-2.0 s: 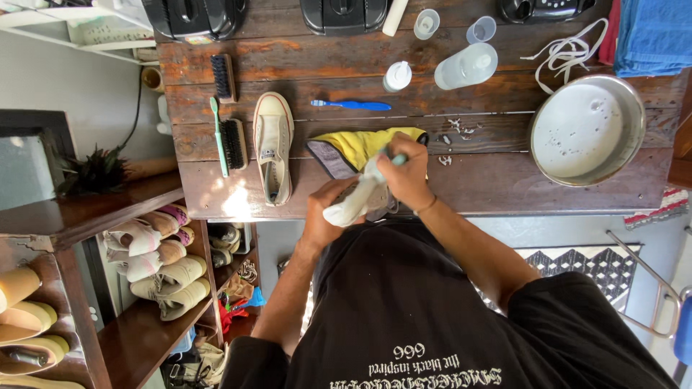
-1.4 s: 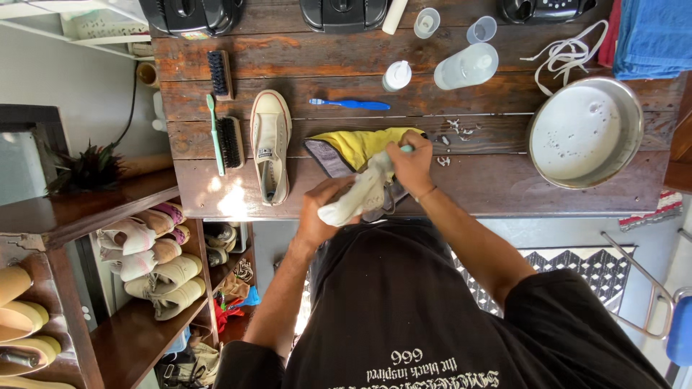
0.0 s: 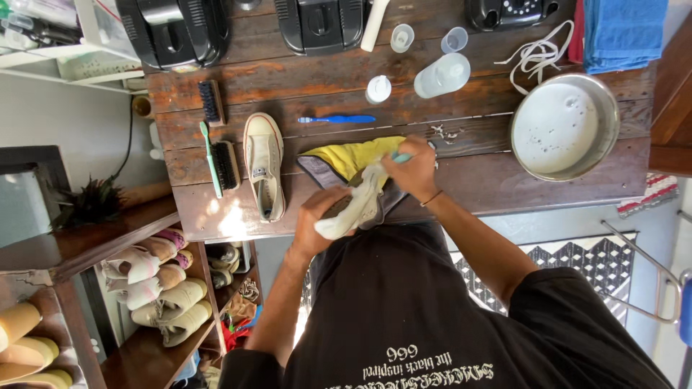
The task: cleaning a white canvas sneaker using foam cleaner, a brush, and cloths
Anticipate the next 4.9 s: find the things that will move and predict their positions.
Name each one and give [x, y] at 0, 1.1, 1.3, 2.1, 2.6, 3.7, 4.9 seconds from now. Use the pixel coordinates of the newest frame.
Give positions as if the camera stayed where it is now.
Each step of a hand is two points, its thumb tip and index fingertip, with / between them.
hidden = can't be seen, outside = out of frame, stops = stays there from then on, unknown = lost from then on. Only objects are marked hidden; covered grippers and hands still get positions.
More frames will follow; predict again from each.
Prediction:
white canvas sneaker: [356, 205] [332, 188] [318, 188] [340, 200] [332, 210] [335, 200] [358, 196]
teal scrub brush: [398, 158] [456, 134] stops
yellow and gray cloth: [346, 162] [371, 166] [378, 176] [406, 187] [377, 162] [381, 169] [385, 159]
blue toothbrush: [337, 119] [337, 119] [337, 119] [337, 119] [331, 133] [329, 181] [329, 181]
left hand: [362, 228]/[350, 193] [338, 196]/[322, 171] [298, 190]/[292, 169] [352, 212]/[327, 184] [374, 212]/[354, 179] [367, 200]/[348, 173] [377, 197]/[351, 175]
right hand: [391, 150]/[407, 165] [393, 170]/[406, 179] [399, 173]/[396, 157] [413, 151]/[418, 142] [388, 166]/[384, 153] [370, 180]/[400, 182] [410, 135]/[397, 157]

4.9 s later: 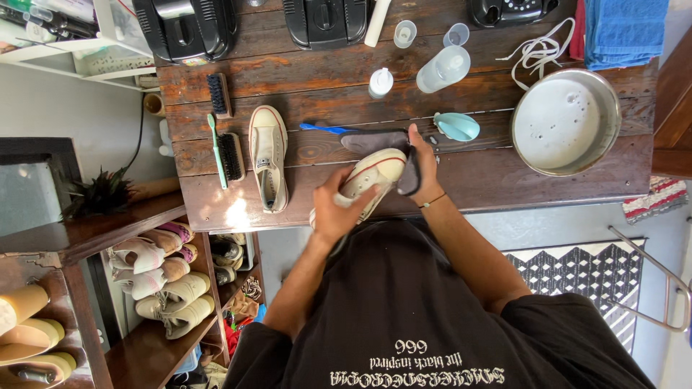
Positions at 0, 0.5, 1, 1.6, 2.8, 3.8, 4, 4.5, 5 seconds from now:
white canvas sneaker: [361, 187] [362, 206] [357, 194] [327, 137] [350, 172] [345, 145] [356, 162] [358, 171] [369, 169]
yellow and gray cloth: [387, 149] [374, 154] [390, 127] [368, 153] [355, 101] [394, 181] [398, 182] [405, 177] [445, 155]
left hand: [379, 188]/[354, 166] [376, 189]/[366, 177] [366, 167]/[365, 169] [311, 108]/[330, 114] [322, 138]/[345, 137] [311, 134]/[335, 123] [325, 150]/[353, 136] [331, 149]/[360, 138] [333, 145]/[348, 151]
right hand: [412, 129]/[399, 151] [399, 140]/[391, 161] [414, 141]/[397, 154] [371, 179]/[368, 190] [368, 127]/[363, 115] [386, 223]/[380, 210] [377, 214]/[372, 200] [417, 184]/[409, 185] [470, 145]/[452, 147]

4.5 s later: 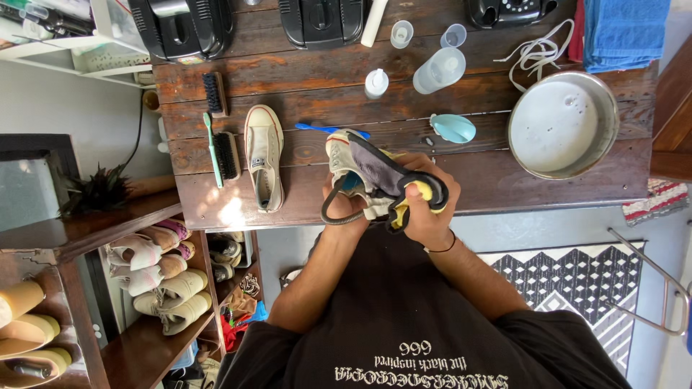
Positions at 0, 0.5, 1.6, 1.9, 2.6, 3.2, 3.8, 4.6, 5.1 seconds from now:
white canvas sneaker: [351, 173] [362, 171] [359, 194] [327, 199] [342, 195] stops
yellow and gray cloth: [396, 180] [439, 158] [399, 167] [393, 180] [430, 174] [411, 194] [430, 180] [429, 193] [371, 160]
left hand: [326, 150]/[356, 139] [327, 146]/[342, 152] [377, 202]/[354, 177] [340, 195]/[324, 176] [391, 214]/[373, 140] [395, 227]/[416, 120] [391, 175]/[382, 165] [341, 179]/[356, 173] [278, 170]/[275, 176]
right hand: [408, 188]/[401, 189] [463, 148]/[446, 149] [402, 125]/[409, 158] [407, 161]/[389, 160] [456, 173]/[430, 157] [449, 184]/[426, 171] [478, 171]/[478, 160] [516, 186]/[477, 165] [483, 134]/[471, 121]

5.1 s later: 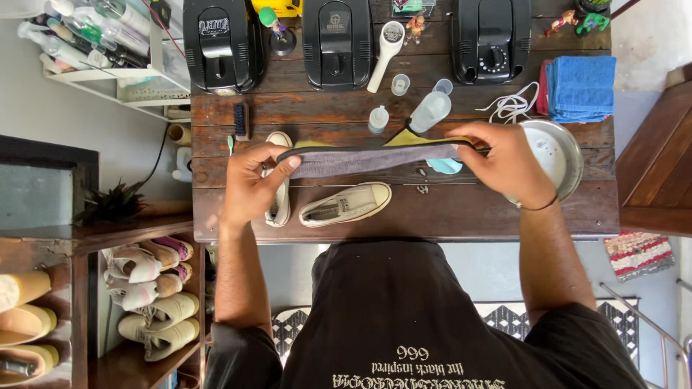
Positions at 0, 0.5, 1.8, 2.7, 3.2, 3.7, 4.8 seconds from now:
white canvas sneaker: [345, 204] [345, 204] [345, 204] [345, 204] [345, 204] [345, 204] [393, 190]
yellow and gray cloth: [373, 153] [369, 173] [404, 142] [402, 131] [397, 158] [400, 178] [439, 120]
left hand: [299, 155]/[296, 160] [306, 169]/[310, 186] [321, 159]/[318, 151] [303, 129]/[303, 121] [363, 142]/[382, 130] [384, 164]/[390, 157] [398, 176]/[383, 169]
right hand: [462, 140]/[452, 129] [429, 165]/[427, 169] [483, 129]/[494, 122] [498, 93]/[489, 93] [398, 150]/[405, 139] [390, 170]/[412, 133] [444, 125]/[452, 109]

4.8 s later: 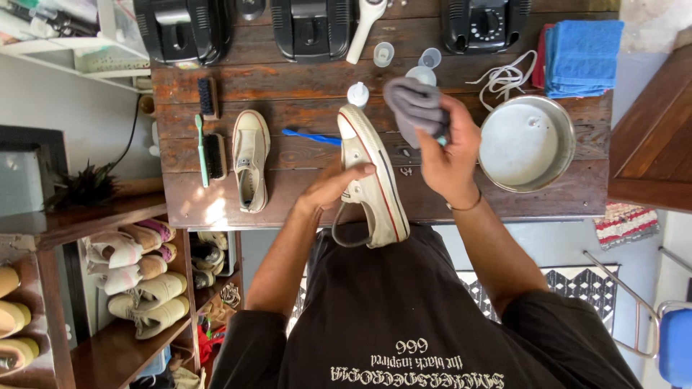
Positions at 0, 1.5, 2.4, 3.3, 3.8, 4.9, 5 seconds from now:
white canvas sneaker: [372, 179] [357, 181] [297, 162] [254, 169] [311, 170] [331, 165] [323, 169]
yellow and gray cloth: [416, 110] [392, 189] [367, 172] [375, 178] [408, 172] [351, 224] [355, 228]
left hand: [374, 168]/[362, 156] [330, 170]/[339, 168] [265, 147]/[290, 133] [242, 172]/[259, 157] [279, 163]/[344, 133] [313, 127]/[342, 140] [304, 131]/[339, 134]
right hand: [422, 116]/[431, 98] [401, 189]/[399, 175] [378, 158]/[377, 150] [362, 196]/[364, 197] [427, 164]/[420, 153] [353, 224]/[356, 220] [356, 232]/[357, 223]

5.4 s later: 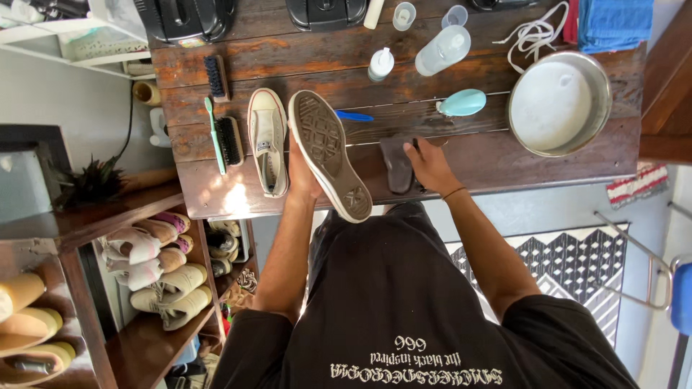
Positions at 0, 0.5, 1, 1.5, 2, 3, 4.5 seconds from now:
white canvas sneaker: [328, 155] [326, 168] [415, 154] [635, 78] [635, 86] [634, 84] [648, 67]
large translucent squeeze bottle: [442, 51] [443, 50] [541, 47] outside outside outside outside
left hand: [299, 120]/[324, 115] [299, 135]/[330, 138] [394, 114]/[430, 124] [624, 39]/[629, 69] [625, 41]/[619, 81] [624, 40]/[621, 82] [639, 31]/[615, 78]
right hand: [411, 148]/[405, 155] [467, 51]/[419, 58] [573, 28]/[535, 31] outside outside outside outside

